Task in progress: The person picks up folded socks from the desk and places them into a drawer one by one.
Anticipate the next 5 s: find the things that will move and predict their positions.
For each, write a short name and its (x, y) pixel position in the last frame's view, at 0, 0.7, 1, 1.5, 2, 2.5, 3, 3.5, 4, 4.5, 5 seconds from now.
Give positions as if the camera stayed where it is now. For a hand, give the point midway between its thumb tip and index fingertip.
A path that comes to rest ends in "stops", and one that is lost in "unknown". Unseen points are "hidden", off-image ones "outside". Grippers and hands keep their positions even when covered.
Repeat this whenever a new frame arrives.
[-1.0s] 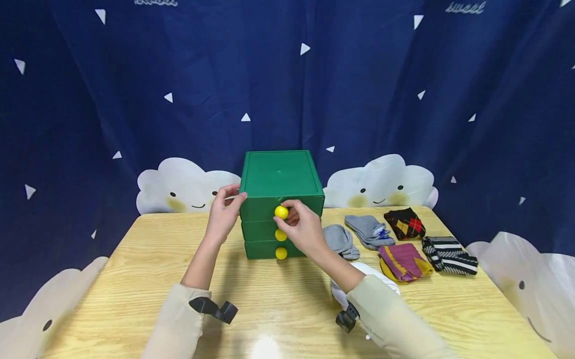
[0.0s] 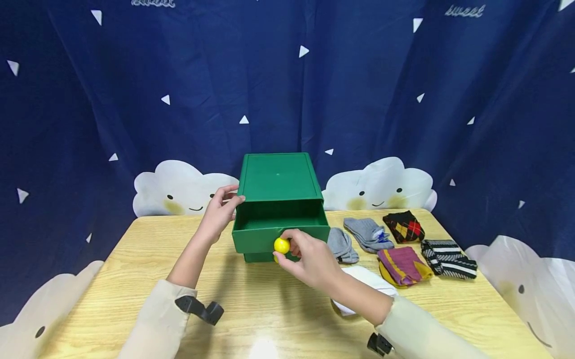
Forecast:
green drawer with yellow knob: (280, 237) (283, 258) stops
right hand: (281, 248) (284, 271) (284, 274) (284, 276) (292, 261) (346, 223) (406, 213) (452, 231) (468, 253) (465, 266) (460, 268)

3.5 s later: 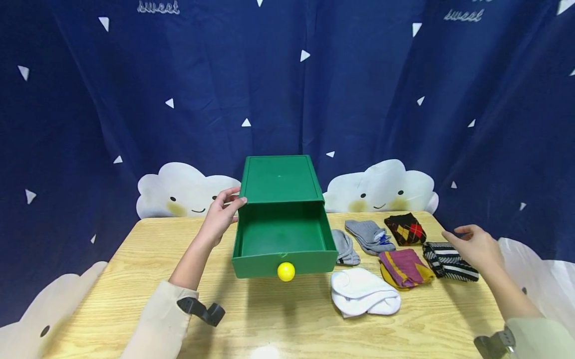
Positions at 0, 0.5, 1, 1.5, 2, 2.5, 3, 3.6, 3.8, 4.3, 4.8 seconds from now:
black and white striped socks: (449, 261) (449, 261) (448, 263) (447, 262) (445, 258) (450, 254) (456, 239) (442, 225) (433, 220) (406, 212) (387, 211)
right hand: (453, 233) (470, 255) (467, 268) (462, 270) (457, 262) (464, 249) (464, 230) (452, 215) (446, 210) (424, 201) (405, 196)

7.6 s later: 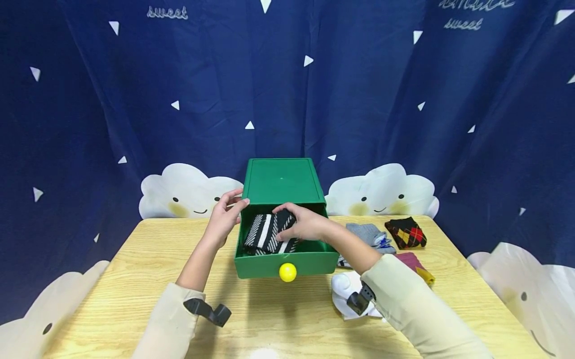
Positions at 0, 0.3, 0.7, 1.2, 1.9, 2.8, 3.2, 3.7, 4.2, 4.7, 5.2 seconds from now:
right hand: (276, 225) (277, 225) (289, 220) (288, 221) (294, 217) (297, 214) (324, 205) (364, 209) (402, 232) (422, 251) (418, 261)

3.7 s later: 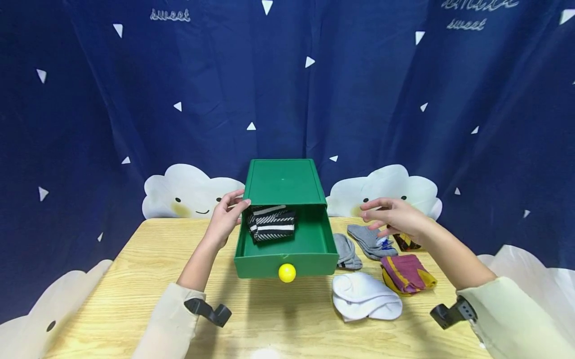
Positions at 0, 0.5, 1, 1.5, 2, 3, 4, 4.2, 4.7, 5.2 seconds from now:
magenta and yellow socks: (407, 274) (407, 274) (407, 274) (406, 274) (404, 272) (408, 251) (378, 221) (369, 215) (329, 214) (290, 227)
right hand: (364, 211) (403, 233) (424, 253) (420, 263) (415, 268) (420, 238) (397, 206) (388, 201) (342, 194) (296, 207)

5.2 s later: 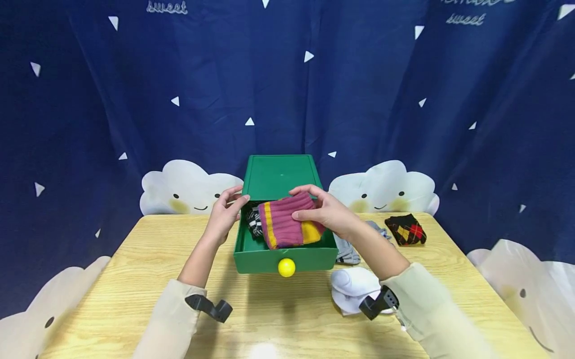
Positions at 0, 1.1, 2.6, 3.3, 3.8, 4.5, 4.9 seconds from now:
green drawer with yellow knob: (286, 257) (286, 257) (284, 250) (283, 234) (282, 226) (282, 214) (283, 212)
right hand: (295, 203) (294, 223) (285, 255) (284, 243) (283, 235) (283, 221) (282, 218)

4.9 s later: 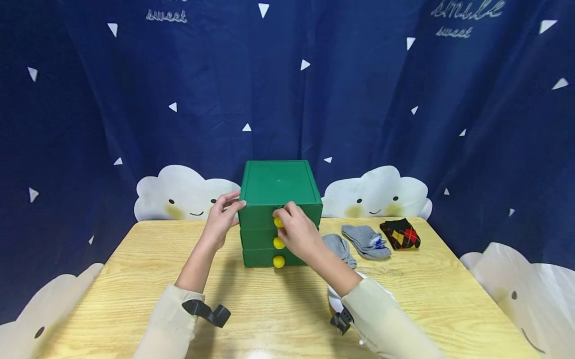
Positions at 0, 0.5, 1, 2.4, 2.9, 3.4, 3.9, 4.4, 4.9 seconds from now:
green drawer with yellow knob: (279, 238) (279, 238) (279, 239) (281, 284) (281, 290) stops
white socks: (339, 301) (339, 301) (339, 301) (339, 301) (339, 301) (339, 301) (339, 301) (362, 294) (363, 297)
right hand: (280, 222) (284, 224) (280, 241) (281, 296) (282, 303) (324, 269) (357, 268) (361, 278) (364, 284)

